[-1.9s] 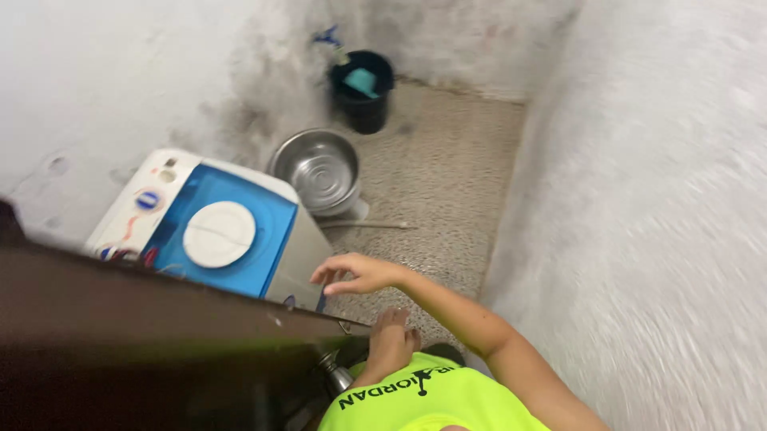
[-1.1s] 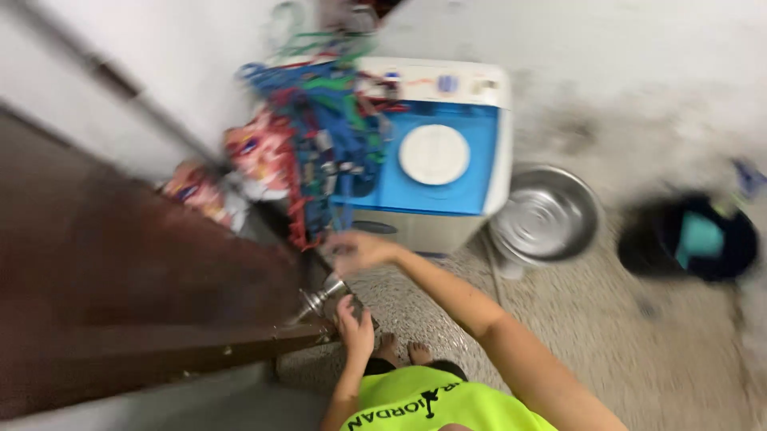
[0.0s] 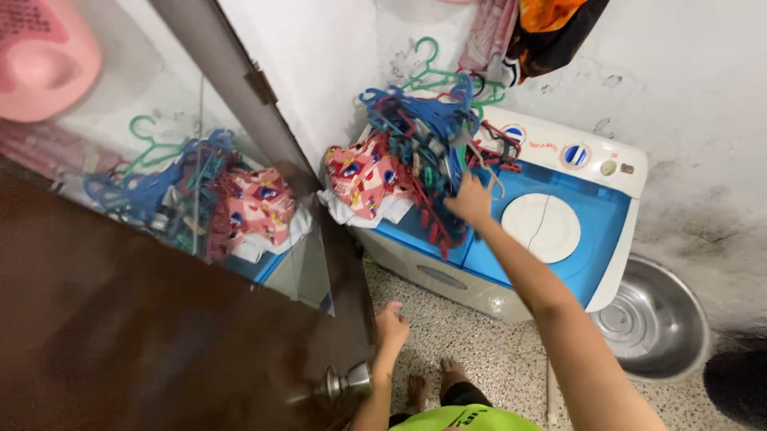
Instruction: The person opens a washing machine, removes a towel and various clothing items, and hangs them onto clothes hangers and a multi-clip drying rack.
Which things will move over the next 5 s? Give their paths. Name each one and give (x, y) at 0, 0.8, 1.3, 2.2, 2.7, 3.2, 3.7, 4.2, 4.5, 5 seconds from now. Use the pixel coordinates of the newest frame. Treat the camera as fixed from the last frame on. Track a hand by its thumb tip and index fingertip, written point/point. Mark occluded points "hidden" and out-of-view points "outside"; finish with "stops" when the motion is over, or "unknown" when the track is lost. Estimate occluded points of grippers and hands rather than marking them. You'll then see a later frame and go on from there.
brown door with mirror: (168, 263) (273, 256) (286, 250) (108, 322) (32, 332) outside outside (393, 128) stops
bunch of colorful plastic hangers: (437, 144) (435, 134) (439, 130) (435, 144) (435, 144) (435, 144) (435, 144) (435, 144) (433, 142) (421, 143)
left hand: (403, 315)/(399, 304) (365, 291)/(343, 298) (333, 299)/(316, 306) (285, 369)/(277, 375) (246, 391)/(250, 383) (185, 373)/(185, 378) (160, 370)/(169, 358) (262, 312)/(272, 307) (366, 264)/(371, 254) (440, 192)/(441, 192)
right hand: (447, 200)/(465, 176) (450, 158)/(443, 115) (440, 171)/(430, 135) (365, 258)/(350, 240) (227, 403)/(243, 402) (167, 383)/(176, 386) (152, 372)/(154, 376) (256, 293)/(251, 286) (427, 214)/(443, 197) (460, 195)/(494, 153)

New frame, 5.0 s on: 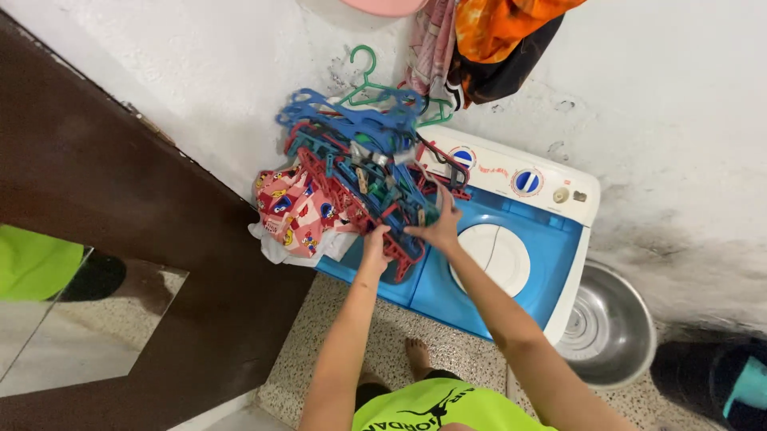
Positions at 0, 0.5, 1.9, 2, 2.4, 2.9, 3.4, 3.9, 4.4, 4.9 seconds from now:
bunch of colorful plastic hangers: (369, 162) (359, 130) (360, 129) (360, 129) (365, 135) stops
translucent blue washer lid: (501, 266) (501, 266) (556, 186) (557, 171) (550, 168) stops
white hinged inner spinner lid: hidden hidden (508, 266) (508, 266) (498, 264) (508, 251) (527, 205) stops
left hand: (386, 225)/(389, 222) (401, 157)/(405, 157) (386, 155)/(384, 168) (384, 162)/(380, 172) (384, 178)/(379, 183) (399, 197)/(395, 198) (405, 229)/(405, 229) (422, 271)/(427, 257) (429, 279)/(432, 263) (429, 279)/(433, 266)
right hand: (406, 232)/(442, 185) (437, 164)/(464, 135) (540, 165)/(538, 137) (553, 143)/(550, 107) (467, 289)/(472, 272) (513, 275)/(504, 263) (550, 201)/(552, 195) (491, 297)/(494, 297) (488, 310)/(489, 317) (490, 308)/(491, 318)

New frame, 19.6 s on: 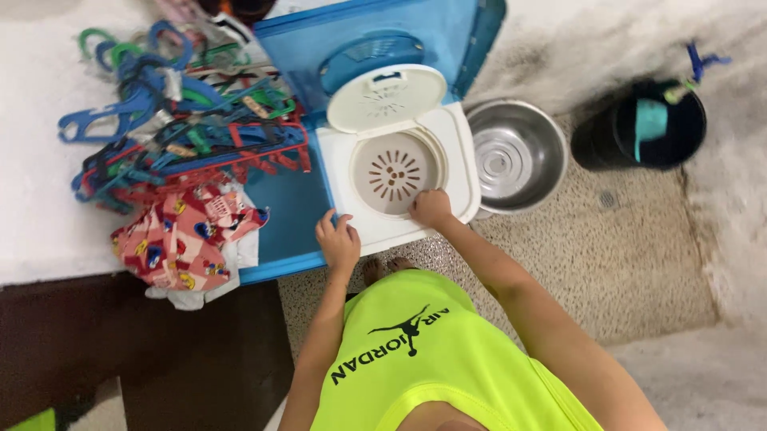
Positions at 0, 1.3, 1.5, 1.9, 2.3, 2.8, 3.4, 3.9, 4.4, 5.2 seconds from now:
white slotted plastic disc: (394, 175) (394, 175) (394, 175) (395, 177) (395, 175) (403, 171) (291, 201) (154, 257) (150, 244) (147, 252)
left hand: (349, 227)/(349, 218) (350, 228)/(348, 218) (358, 218)/(360, 206) (377, 196)/(377, 183) (377, 202)/(373, 190) (384, 202)/(362, 184) (287, 249)/(282, 233) (177, 277)/(169, 267) (161, 270)/(161, 269) (244, 261)/(237, 261)
right hand: (415, 206)/(423, 211) (395, 192)/(393, 181) (397, 189)/(395, 158) (388, 176)/(395, 163) (370, 176)/(386, 179) (387, 170)/(402, 178) (333, 213)/(322, 191) (305, 237)/(294, 226) (341, 228)/(335, 216) (403, 170)/(404, 161)

